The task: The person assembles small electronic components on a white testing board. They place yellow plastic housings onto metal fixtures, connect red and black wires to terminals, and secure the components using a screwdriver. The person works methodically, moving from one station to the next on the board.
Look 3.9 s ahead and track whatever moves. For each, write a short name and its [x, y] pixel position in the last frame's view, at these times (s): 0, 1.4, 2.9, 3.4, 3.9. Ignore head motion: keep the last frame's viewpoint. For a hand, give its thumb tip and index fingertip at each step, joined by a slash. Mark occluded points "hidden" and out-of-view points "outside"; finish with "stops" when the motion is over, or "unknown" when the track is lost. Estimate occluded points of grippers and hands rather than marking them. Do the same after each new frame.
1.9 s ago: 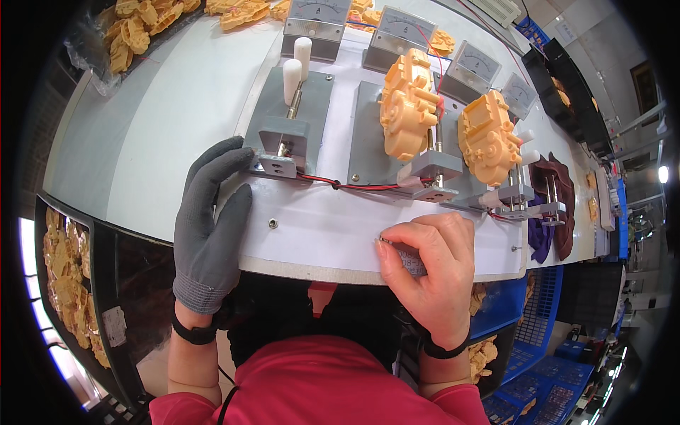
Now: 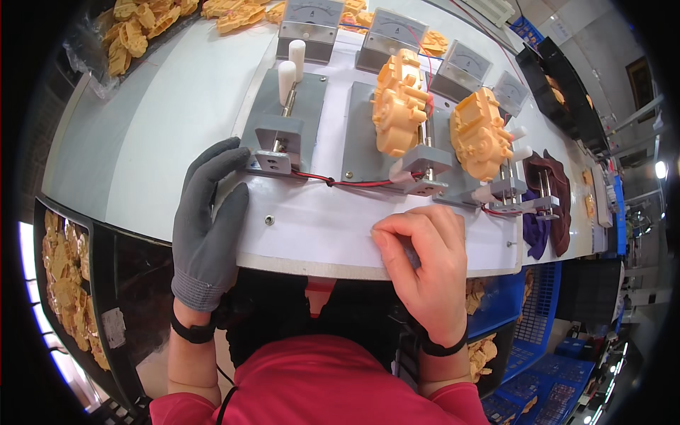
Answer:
left hand: [236, 196]/[241, 154] [217, 175]/[224, 147] [264, 185]/[269, 149] [256, 180]/[267, 150] [262, 177]/[273, 148]
right hand: [383, 235]/[388, 230] [369, 230]/[387, 228] unknown

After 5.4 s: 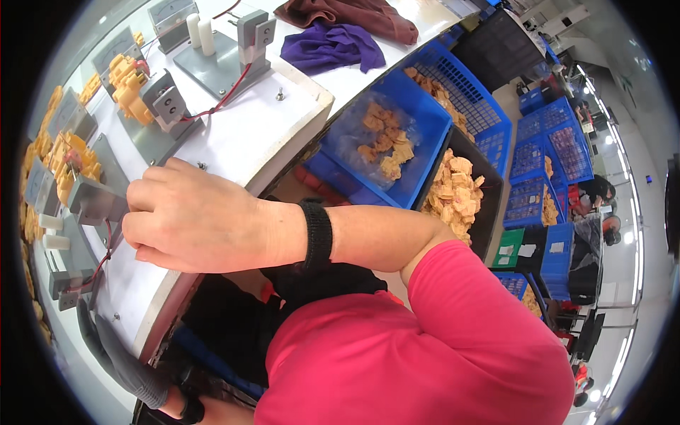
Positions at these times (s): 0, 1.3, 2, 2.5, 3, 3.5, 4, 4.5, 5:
left hand: [94, 322]/[82, 299] [114, 326]/[97, 301] [118, 324]/[97, 298] [118, 324]/[97, 298] [119, 323]/[98, 296] [116, 321]/[96, 295] [116, 324]/[95, 298] [107, 323]/[95, 299] [105, 327]/[94, 300]
right hand: [146, 251]/[155, 241] [161, 253]/[152, 247] [164, 248]/[154, 244] [167, 247]/[154, 244] [164, 246]/[155, 242] [174, 244]/[158, 244] [171, 248]/[160, 243] [160, 251]/[153, 243] [160, 255]/[154, 246]

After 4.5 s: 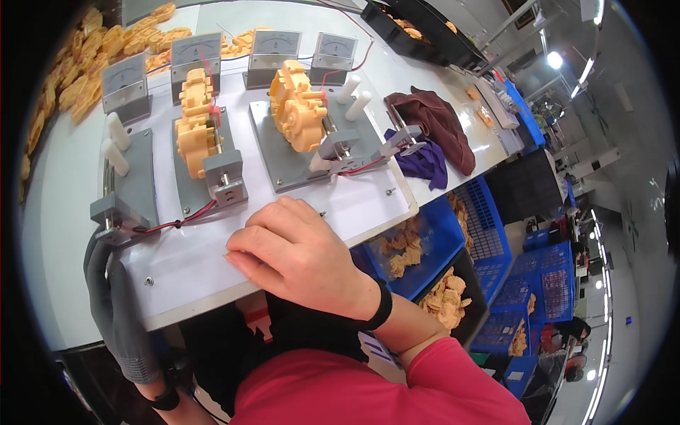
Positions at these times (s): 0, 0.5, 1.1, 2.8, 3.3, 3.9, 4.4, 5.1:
left hand: [114, 268]/[113, 235] [110, 270]/[109, 235] [115, 271]/[114, 237] [131, 271]/[118, 232] unknown
right hand: [240, 254]/[243, 245] [237, 256]/[243, 249] [241, 254]/[241, 246] [259, 251]/[253, 241] stops

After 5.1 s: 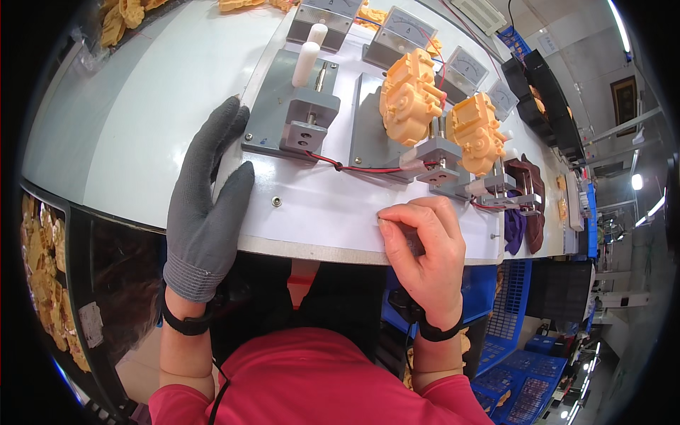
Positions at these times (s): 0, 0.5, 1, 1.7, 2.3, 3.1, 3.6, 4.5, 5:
left hand: [239, 172]/[230, 105] [239, 174]/[222, 98] [236, 174]/[200, 94] [235, 173]/[202, 94] [234, 172]/[200, 95] [209, 163]/[188, 106] [199, 166]/[181, 120] [228, 173]/[202, 99] [226, 182]/[198, 112]

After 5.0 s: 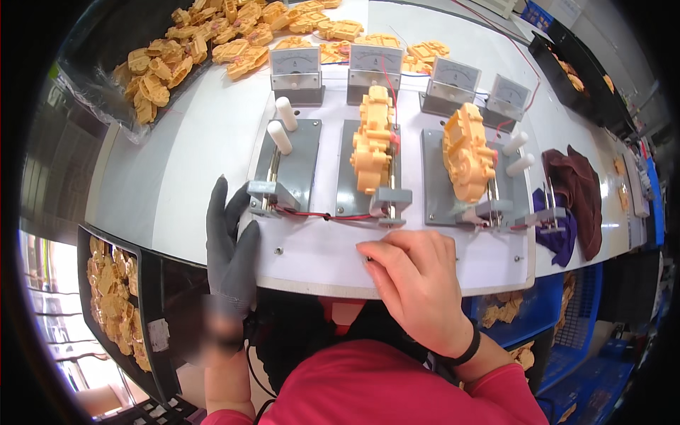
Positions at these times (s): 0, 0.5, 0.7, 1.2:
left hand: [252, 233]/[223, 182] [263, 237]/[236, 178] [268, 238]/[243, 180] [267, 235]/[255, 183]
right hand: [374, 266]/[369, 250] [382, 265]/[382, 256] stops

